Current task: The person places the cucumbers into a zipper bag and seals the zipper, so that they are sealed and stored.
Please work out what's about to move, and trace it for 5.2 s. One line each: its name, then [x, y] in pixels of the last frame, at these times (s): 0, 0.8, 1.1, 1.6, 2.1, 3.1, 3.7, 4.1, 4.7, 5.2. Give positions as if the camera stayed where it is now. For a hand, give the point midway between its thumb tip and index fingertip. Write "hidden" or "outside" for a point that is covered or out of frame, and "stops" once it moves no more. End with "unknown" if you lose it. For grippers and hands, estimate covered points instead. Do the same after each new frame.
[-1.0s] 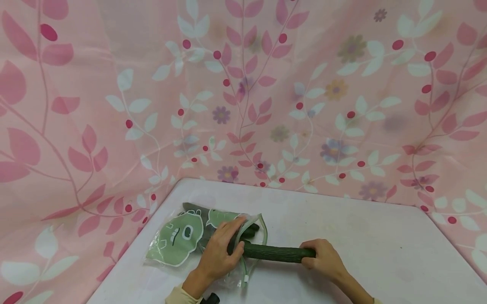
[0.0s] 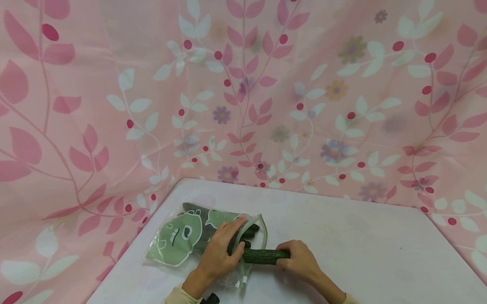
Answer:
right hand: [275, 264] [268, 267] [270, 266] [266, 264] [250, 261] [241, 262] [247, 268] [242, 265] [244, 257] [265, 221]

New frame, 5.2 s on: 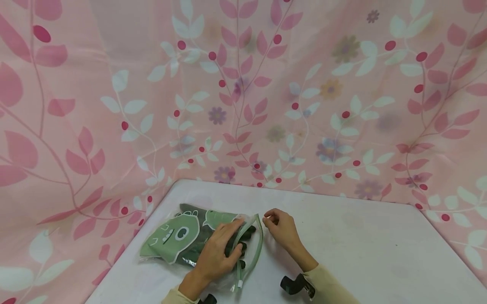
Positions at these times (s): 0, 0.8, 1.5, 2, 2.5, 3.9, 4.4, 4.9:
left hand: [240, 233] [245, 239] [248, 263] [246, 265] [250, 268] [235, 295] stops
right hand: [262, 220] [259, 219] [259, 226] [256, 234] [254, 240] [241, 293] [240, 292] [244, 282]

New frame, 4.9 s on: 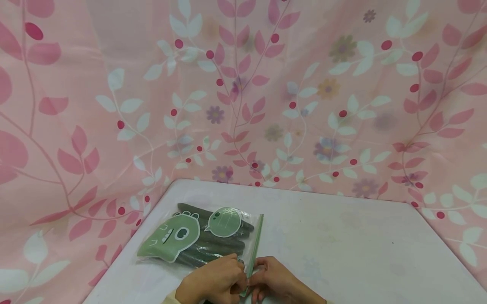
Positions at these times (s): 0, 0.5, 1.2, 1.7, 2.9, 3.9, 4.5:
right hand: [242, 281] [246, 274] [249, 262] [251, 257] [252, 244] [257, 228] [258, 220]

